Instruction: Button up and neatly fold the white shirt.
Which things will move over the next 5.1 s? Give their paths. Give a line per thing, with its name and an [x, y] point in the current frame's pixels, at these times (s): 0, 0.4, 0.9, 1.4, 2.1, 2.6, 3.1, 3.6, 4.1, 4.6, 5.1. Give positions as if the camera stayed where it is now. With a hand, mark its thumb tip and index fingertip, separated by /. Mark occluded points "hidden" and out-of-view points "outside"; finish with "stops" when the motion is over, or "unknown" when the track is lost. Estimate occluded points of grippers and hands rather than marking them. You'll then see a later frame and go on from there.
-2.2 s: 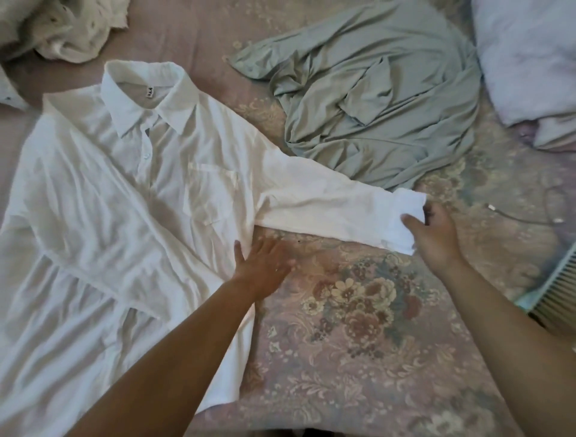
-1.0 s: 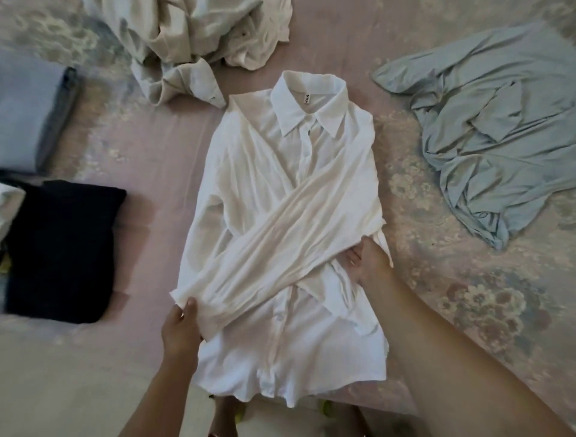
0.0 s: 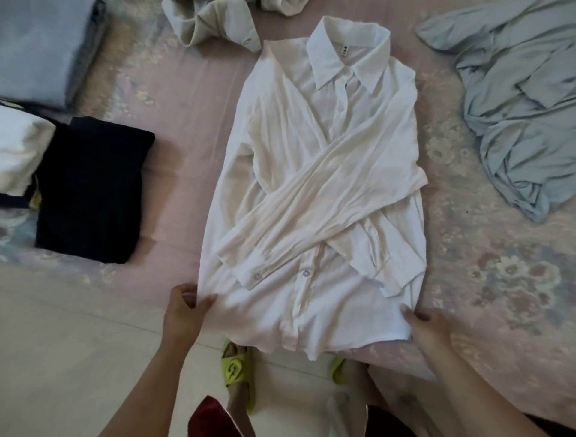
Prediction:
white button-up shirt: [320, 198] [322, 196] [324, 196] [325, 200] [354, 200] [348, 198] [354, 210] [353, 203] [357, 187] [362, 184] [363, 180]
left hand: [214, 295]/[197, 290] [205, 301]/[199, 308] [213, 283]/[201, 272] [242, 283]/[254, 252] [434, 307]/[420, 254] [374, 239]/[377, 212] [366, 185]/[363, 169] [320, 76]/[304, 99] [421, 47]/[412, 33] [373, 19]/[361, 1] [359, 39]/[358, 30]
right hand: [399, 303]/[403, 319] [405, 333]/[405, 339] [362, 319]/[371, 297] [228, 242]/[226, 247] [426, 265]/[411, 272] [418, 280]/[417, 285] [398, 211]/[401, 191] [379, 166]/[376, 162] [419, 167]/[415, 170] [421, 102]/[421, 106] [405, 61]/[416, 68]

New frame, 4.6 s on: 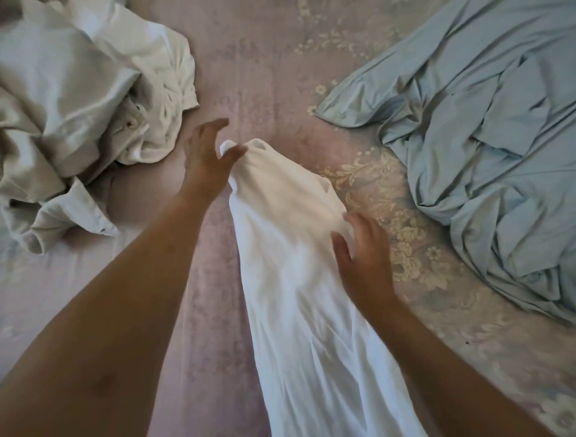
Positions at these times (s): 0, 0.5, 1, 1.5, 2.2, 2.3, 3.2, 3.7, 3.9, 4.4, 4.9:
white button-up shirt: [315, 324] [317, 312] [317, 312] [317, 315] [320, 317] [322, 315] [326, 300] [328, 306] stops
left hand: [244, 144]/[226, 123] [242, 162]/[239, 150] [247, 134]/[242, 145] [239, 156]/[241, 148] [265, 118]/[257, 143] [238, 115]/[245, 142] [283, 180]/[277, 146] [306, 266]/[304, 227] outside/[346, 395] outside outside
right hand: [338, 235]/[345, 224] [307, 171]/[319, 184] [312, 186]/[320, 196] [316, 189]/[324, 210] [330, 187]/[333, 204] [328, 182]/[333, 185] [325, 171]/[327, 146] [325, 248]/[327, 210] [356, 393]/[342, 350] outside outside

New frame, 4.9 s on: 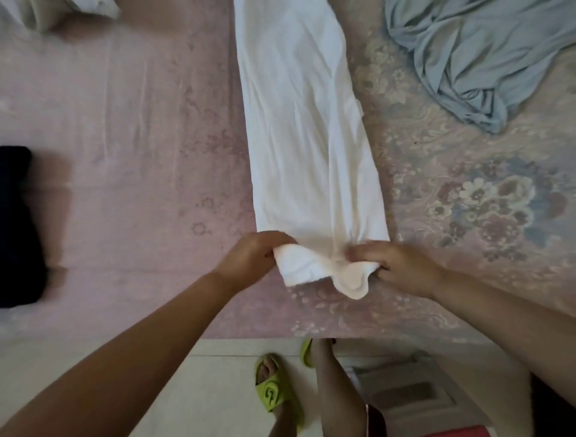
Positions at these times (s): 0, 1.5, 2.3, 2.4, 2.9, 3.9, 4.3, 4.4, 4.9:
white button-up shirt: [308, 126] [299, 126] [295, 160] [295, 160] [304, 172] [299, 180] [302, 190] [302, 195] [302, 197]
left hand: [279, 247]/[294, 240] [274, 234]/[290, 217] [297, 242]/[297, 209] [293, 221]/[287, 186] [286, 126]/[275, 97] [237, 87]/[219, 49] [269, 122]/[279, 118] [268, 137]/[279, 128] [252, 114]/[265, 67]
right hand: [368, 258]/[343, 249] [363, 226]/[331, 205] [315, 247]/[320, 209] [316, 238]/[321, 204] [293, 80]/[292, 54] [288, 129]/[281, 108] [288, 71]/[287, 48] [284, 84]/[285, 72] [306, 101]/[295, 93]

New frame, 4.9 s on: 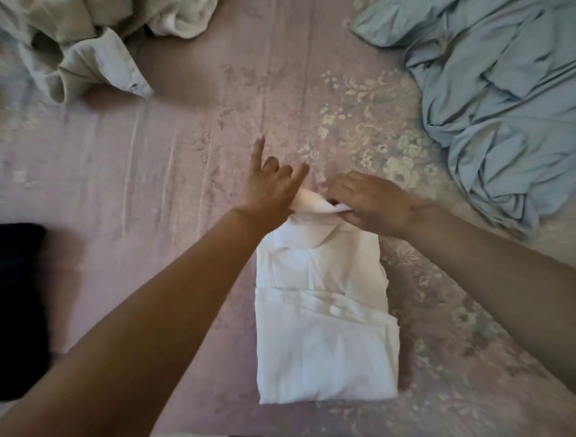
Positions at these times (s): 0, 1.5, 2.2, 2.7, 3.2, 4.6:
white button-up shirt: [324, 297] [326, 304] [328, 302] [330, 304] [331, 301] [332, 308]
left hand: [281, 206]/[299, 162] [285, 226]/[283, 206] [304, 322]/[300, 326] [286, 347]/[300, 305] [258, 258]/[264, 273] [266, 336]/[265, 340]
right hand: [338, 204]/[328, 195] [347, 234]/[341, 213] [361, 321]/[351, 311] [382, 346]/[374, 337] [404, 255]/[400, 262] [392, 346]/[391, 356]

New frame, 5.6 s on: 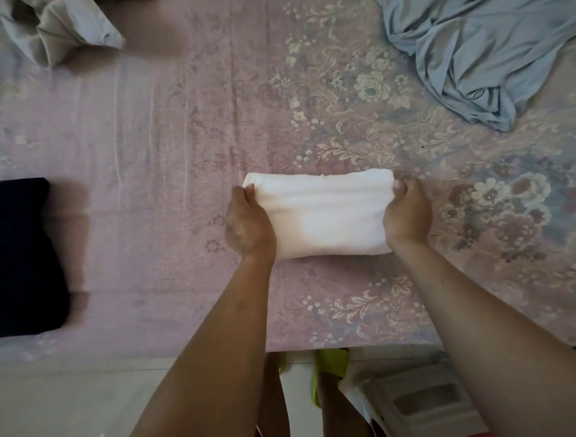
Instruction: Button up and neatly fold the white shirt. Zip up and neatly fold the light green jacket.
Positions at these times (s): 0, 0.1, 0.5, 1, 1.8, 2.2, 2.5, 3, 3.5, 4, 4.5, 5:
white button-up shirt: [322, 214] [322, 216] [320, 212] [320, 212] [264, 227] outside outside outside outside stops
left hand: [245, 186]/[249, 200] [241, 190]/[243, 202] [318, 229]/[309, 195] [324, 267]/[319, 218] [234, 226]/[251, 215] outside outside outside outside outside outside outside
right hand: [403, 180]/[400, 188] [405, 186]/[407, 190] [319, 254]/[334, 200] [334, 235]/[338, 199] [317, 220]/[297, 204] [12, 344]/outside outside outside outside outside outside [119, 79]/[146, 78]

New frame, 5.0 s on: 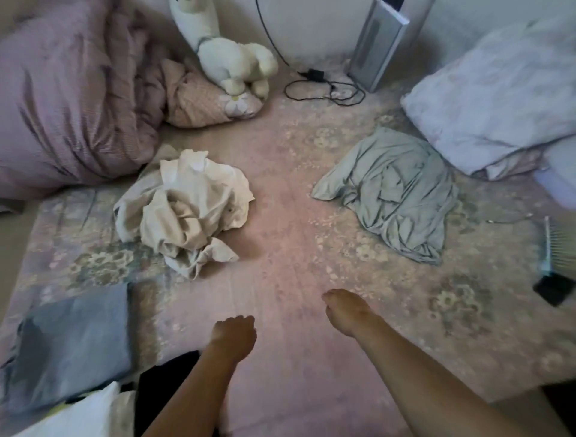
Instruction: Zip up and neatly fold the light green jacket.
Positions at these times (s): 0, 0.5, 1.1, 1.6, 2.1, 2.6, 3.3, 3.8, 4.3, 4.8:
light green jacket: [396, 187] [396, 187] [400, 201] [397, 223] [441, 213] [457, 123] [506, 115] [557, 221] [373, 253] [325, 244]
left hand: [250, 322]/[247, 316] [353, 271]/[333, 256] [347, 280]/[331, 263] [377, 303]/[377, 278] [437, 158]/[429, 162] outside unknown
right hand: [323, 302]/[316, 294] [400, 253]/[397, 236] [401, 278]/[395, 268] [388, 296]/[387, 293] [517, 189]/[544, 187] outside unknown

